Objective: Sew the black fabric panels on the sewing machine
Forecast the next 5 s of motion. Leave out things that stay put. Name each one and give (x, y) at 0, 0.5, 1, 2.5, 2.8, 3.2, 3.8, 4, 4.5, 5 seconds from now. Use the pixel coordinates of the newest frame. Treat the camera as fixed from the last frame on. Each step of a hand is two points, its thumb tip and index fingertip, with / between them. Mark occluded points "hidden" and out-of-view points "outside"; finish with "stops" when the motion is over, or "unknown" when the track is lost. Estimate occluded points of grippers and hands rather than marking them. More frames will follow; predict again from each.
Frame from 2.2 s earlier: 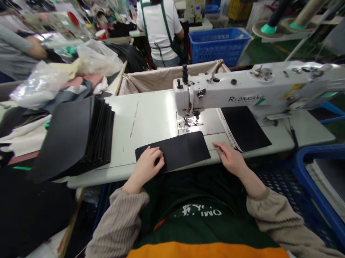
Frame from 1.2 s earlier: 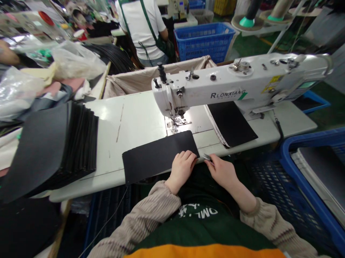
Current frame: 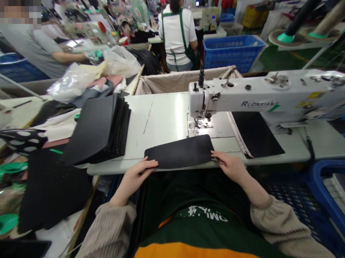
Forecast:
black fabric panel: (180, 153) (180, 166) hidden (91, 127) stops
black fabric panel: (258, 133) (258, 133) (258, 133) (177, 174) (183, 165) (188, 159) (188, 159) (188, 159) (188, 158) (186, 148)
small thread snips: (217, 159) (227, 146) (252, 148) hidden hidden hidden hidden hidden hidden hidden
left hand: (153, 168)/(156, 164) (136, 152)/(142, 151) unknown
right hand: (218, 161)/(212, 156) (218, 148)/(217, 149) (242, 146)/(241, 137) (196, 134)/(191, 126) (203, 137)/(197, 129) stops

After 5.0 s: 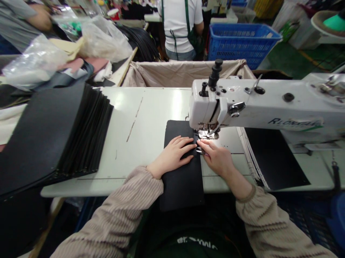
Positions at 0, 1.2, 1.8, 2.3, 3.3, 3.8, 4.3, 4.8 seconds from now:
black fabric panel: (182, 162) (181, 129) (180, 117) (180, 111) (180, 111) (150, 149) (176, 178) (179, 180)
small thread snips: hidden hidden hidden hidden hidden (208, 151) (240, 178) (229, 199)
left hand: (192, 156)/(198, 146) (188, 152)/(197, 146) (189, 149)/(195, 143) (191, 145)/(194, 134) (192, 145)/(193, 132) (145, 168)/(150, 158) (168, 186)/(172, 180) (218, 193)/(217, 193)
right hand: (204, 152)/(198, 141) (205, 152)/(198, 142) (205, 153)/(198, 142) (206, 153)/(199, 142) (206, 152)/(200, 142) (208, 153)/(202, 144) (235, 178)/(230, 170) (229, 204)/(230, 206)

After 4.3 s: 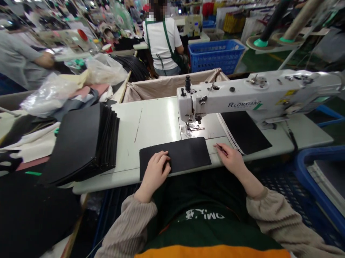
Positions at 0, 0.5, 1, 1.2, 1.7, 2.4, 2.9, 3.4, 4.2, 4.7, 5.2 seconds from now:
black fabric panel: (175, 156) (176, 155) (176, 157) (175, 156) (170, 171) (69, 143) (76, 139) stops
black fabric panel: (246, 132) (246, 132) (246, 132) (246, 132) (246, 132) (246, 132) (244, 132) (192, 184) (183, 163) stops
small thread snips: (222, 149) (217, 167) (220, 162) (211, 164) (216, 142) (253, 151) (258, 151) hidden hidden hidden hidden
left hand: (170, 164)/(173, 160) (208, 163)/(208, 164) (191, 178)/(186, 176) (164, 177)/(164, 166) (117, 162)/(122, 164) (101, 157)/(105, 148) (105, 157)/(102, 155) (199, 163)/(203, 150) (187, 143)/(189, 133) stops
right hand: (217, 150)/(215, 146) (217, 170)/(219, 172) (214, 165)/(216, 161) (212, 165)/(207, 158) (209, 145)/(208, 147) (243, 152)/(242, 143) (252, 153)/(248, 147) (185, 167)/(182, 166) (195, 139)/(190, 132) stops

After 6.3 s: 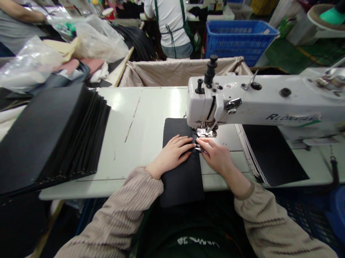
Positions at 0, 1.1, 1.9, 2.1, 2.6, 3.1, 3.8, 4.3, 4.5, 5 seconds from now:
black fabric panel: (182, 160) (180, 130) (177, 114) (178, 110) (177, 110) (178, 110) (177, 109) (177, 109) (177, 109) (149, 165)
left hand: (190, 153)/(197, 146) (189, 152)/(196, 146) (189, 146)/(193, 138) (190, 144)/(193, 135) (190, 143)/(192, 134) (190, 141)/(193, 133) (185, 142)/(193, 132) (186, 142)/(193, 132) (188, 137)/(189, 126) (142, 190)/(147, 182)

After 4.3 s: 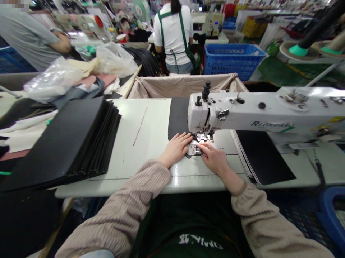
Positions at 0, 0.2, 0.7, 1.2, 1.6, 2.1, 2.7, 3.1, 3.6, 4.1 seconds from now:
black fabric panel: (180, 118) (179, 118) (154, 165) (173, 175) (175, 175) (176, 176) (164, 184) (159, 200) outside (61, 138)
small thread snips: hidden hidden (207, 151) (235, 175) (237, 193) (222, 183) (222, 179) (224, 172) (258, 179) (272, 190)
left hand: (187, 146)/(193, 138) (188, 142)/(190, 132) (148, 188)/(152, 182) (204, 193)/(206, 177) (215, 186)/(213, 186) (216, 193)/(214, 195) (116, 204)/(118, 197) (81, 192)/(101, 184) outside (83, 167)/(81, 161)
right hand: (203, 154)/(198, 145) (203, 154)/(198, 145) (205, 152)/(201, 146) (229, 174)/(227, 171) (233, 196)/(234, 194) (223, 186)/(224, 189) (214, 182)/(212, 179) (215, 178)/(215, 177) (249, 179)/(244, 167) (268, 190)/(264, 175)

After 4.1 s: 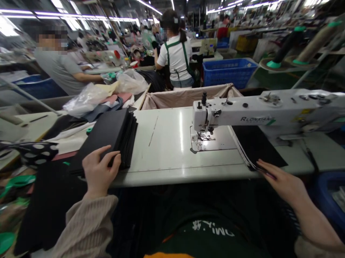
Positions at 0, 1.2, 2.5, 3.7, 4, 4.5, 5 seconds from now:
black fabric panel: (257, 145) (250, 147) (191, 178) (193, 168) (192, 168) (190, 162) (190, 150)
small thread snips: (266, 173) (253, 178) hidden hidden hidden hidden hidden
left hand: (120, 156)/(119, 152) (214, 130)/(215, 135) (197, 158)/(198, 146) (199, 154)/(201, 143) (199, 154)/(201, 143) (197, 152)/(200, 145) (197, 151)/(200, 146)
right hand: (263, 173)/(259, 162) (251, 178)/(245, 172) (207, 149)/(203, 142) stops

